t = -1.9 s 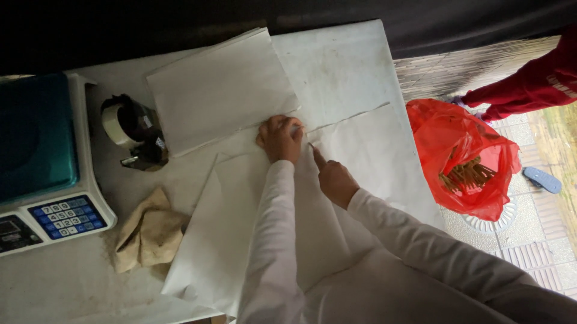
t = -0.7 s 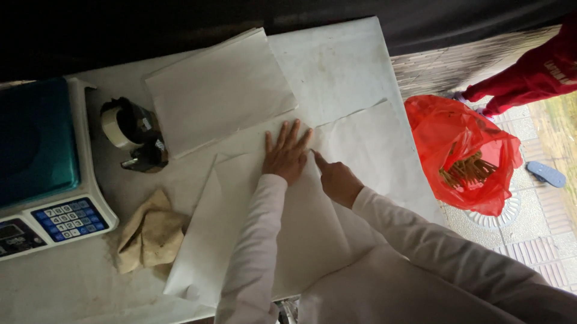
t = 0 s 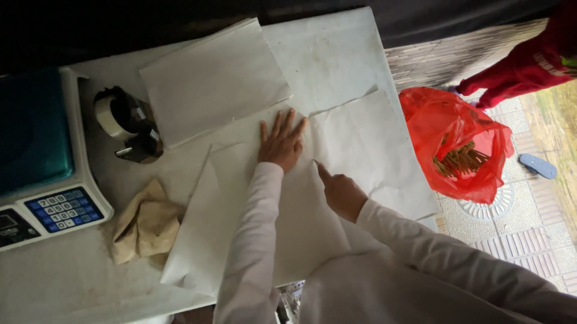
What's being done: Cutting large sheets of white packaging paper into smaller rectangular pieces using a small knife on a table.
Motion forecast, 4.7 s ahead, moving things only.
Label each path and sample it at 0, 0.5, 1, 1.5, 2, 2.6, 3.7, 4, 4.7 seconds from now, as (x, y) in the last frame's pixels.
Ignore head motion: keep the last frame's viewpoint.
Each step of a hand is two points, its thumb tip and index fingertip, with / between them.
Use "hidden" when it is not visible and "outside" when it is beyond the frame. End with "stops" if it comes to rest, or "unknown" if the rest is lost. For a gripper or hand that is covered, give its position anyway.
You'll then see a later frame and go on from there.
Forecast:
small yellow-handled knife: (322, 170) (327, 185) (334, 202) (347, 233) (358, 253) (376, 172) (359, 102) stops
white paper half-sheet: (284, 207) (284, 207) (284, 207) (284, 207) (284, 207) (284, 207) (296, 204) (298, 202) (286, 208)
left hand: (300, 141)/(306, 119) (312, 151)/(313, 129) (316, 153)/(313, 131) (315, 152)/(311, 131) (317, 152)/(312, 130) (278, 161)/(270, 147) (254, 185)/(239, 185) (251, 172)/(239, 174) (231, 192)/(238, 200)
right hand: (330, 191)/(320, 166) (332, 196)/(323, 174) (344, 216)/(329, 193) (356, 251)/(343, 225) (373, 271)/(352, 249) (386, 184)/(377, 166) (321, 128)/(319, 108) (309, 124)/(316, 98) (302, 121)/(315, 93)

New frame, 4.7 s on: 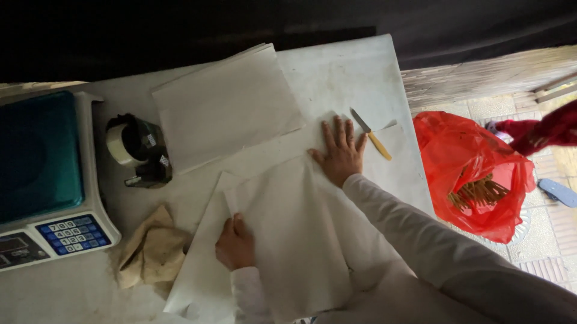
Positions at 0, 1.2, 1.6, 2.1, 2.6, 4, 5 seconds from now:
white paper half-sheet: (288, 238) (269, 251) (272, 248) (230, 288) (331, 219) (196, 115) (190, 65)
white paper half-sheet: (379, 198) (379, 198) (379, 198) (379, 198) (399, 195) (216, 123) (204, 78)
left hand: (234, 218)/(242, 226) (235, 285)/(235, 284) (257, 299)/(256, 312) outside (300, 253)/(302, 253) (235, 170)/(216, 182) (236, 100)/(227, 96)
right hand: (310, 150)/(324, 121) (338, 232)/(340, 203) (347, 248)/(348, 219) (347, 250)/(347, 222) (418, 210)/(425, 199) (396, 238)/(381, 234) (398, 239)/(383, 237)

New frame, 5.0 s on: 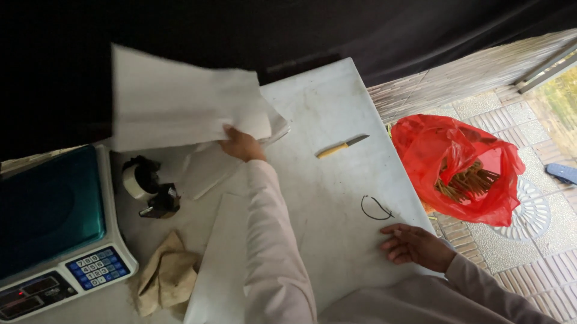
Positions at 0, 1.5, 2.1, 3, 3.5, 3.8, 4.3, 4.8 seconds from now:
small yellow-handled knife: (343, 146) (343, 146) (343, 146) (343, 146) (356, 126) (364, 114) (352, 167) (351, 180)
white paper half-sheet: (185, 103) (226, 116) stops
white paper half-sheet: (198, 112) (227, 133) stops
large creased white paper sheet: (225, 265) (331, 184) (336, 190) (326, 232) (336, 216) (333, 196) (338, 192) (338, 193)
left hand: (227, 126)/(220, 125) (301, 202)/(281, 186) (336, 183)/(332, 184) (238, 250)/(236, 263) (254, 233)/(263, 235) (258, 224)/(255, 228) (330, 188)/(321, 177) (299, 234)/(288, 228)
right hand: (396, 231)/(383, 233) (369, 157)/(350, 163) (350, 178)/(341, 177) (407, 147)/(404, 150) (347, 141)/(346, 135) (364, 120)/(370, 105) (365, 162)/(358, 157) (360, 192)/(353, 182)

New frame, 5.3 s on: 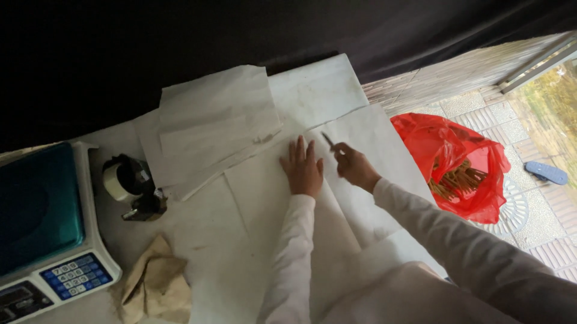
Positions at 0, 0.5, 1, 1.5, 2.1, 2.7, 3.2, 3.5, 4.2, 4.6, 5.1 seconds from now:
small yellow-handled knife: (334, 148) (314, 136) (310, 136) (308, 136) (311, 139) (311, 141) (312, 141) (312, 143) (319, 147) (316, 149) (313, 147)
left hand: (320, 161)/(310, 146) (313, 156)/(301, 138) (313, 156)/(302, 137) (312, 154)/(303, 136) (309, 151)/(307, 133) (305, 152)/(311, 135) (305, 150)/(312, 133) (305, 151)/(311, 135) (308, 163)/(304, 141) (324, 172)/(307, 144) (309, 163)/(305, 142)
right hand: (336, 153)/(332, 151) (321, 148)/(313, 136) (315, 153)/(311, 139) (313, 152)/(310, 137) (323, 154)/(313, 141) (326, 161)/(318, 153) (324, 156)/(316, 144) (325, 157)/(317, 144) (332, 160)/(333, 159) (328, 163)/(332, 165) (327, 164)/(328, 162)

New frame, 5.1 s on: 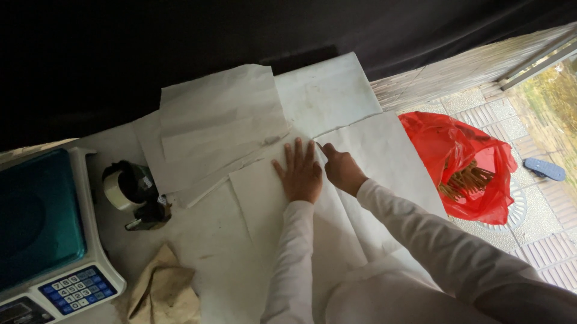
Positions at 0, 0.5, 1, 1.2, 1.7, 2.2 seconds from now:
right hand: (332, 165)/(334, 163) (329, 162)/(330, 159) (329, 162)/(331, 160) (330, 164)/(333, 161) (336, 171)/(328, 158) (344, 178)/(329, 161)

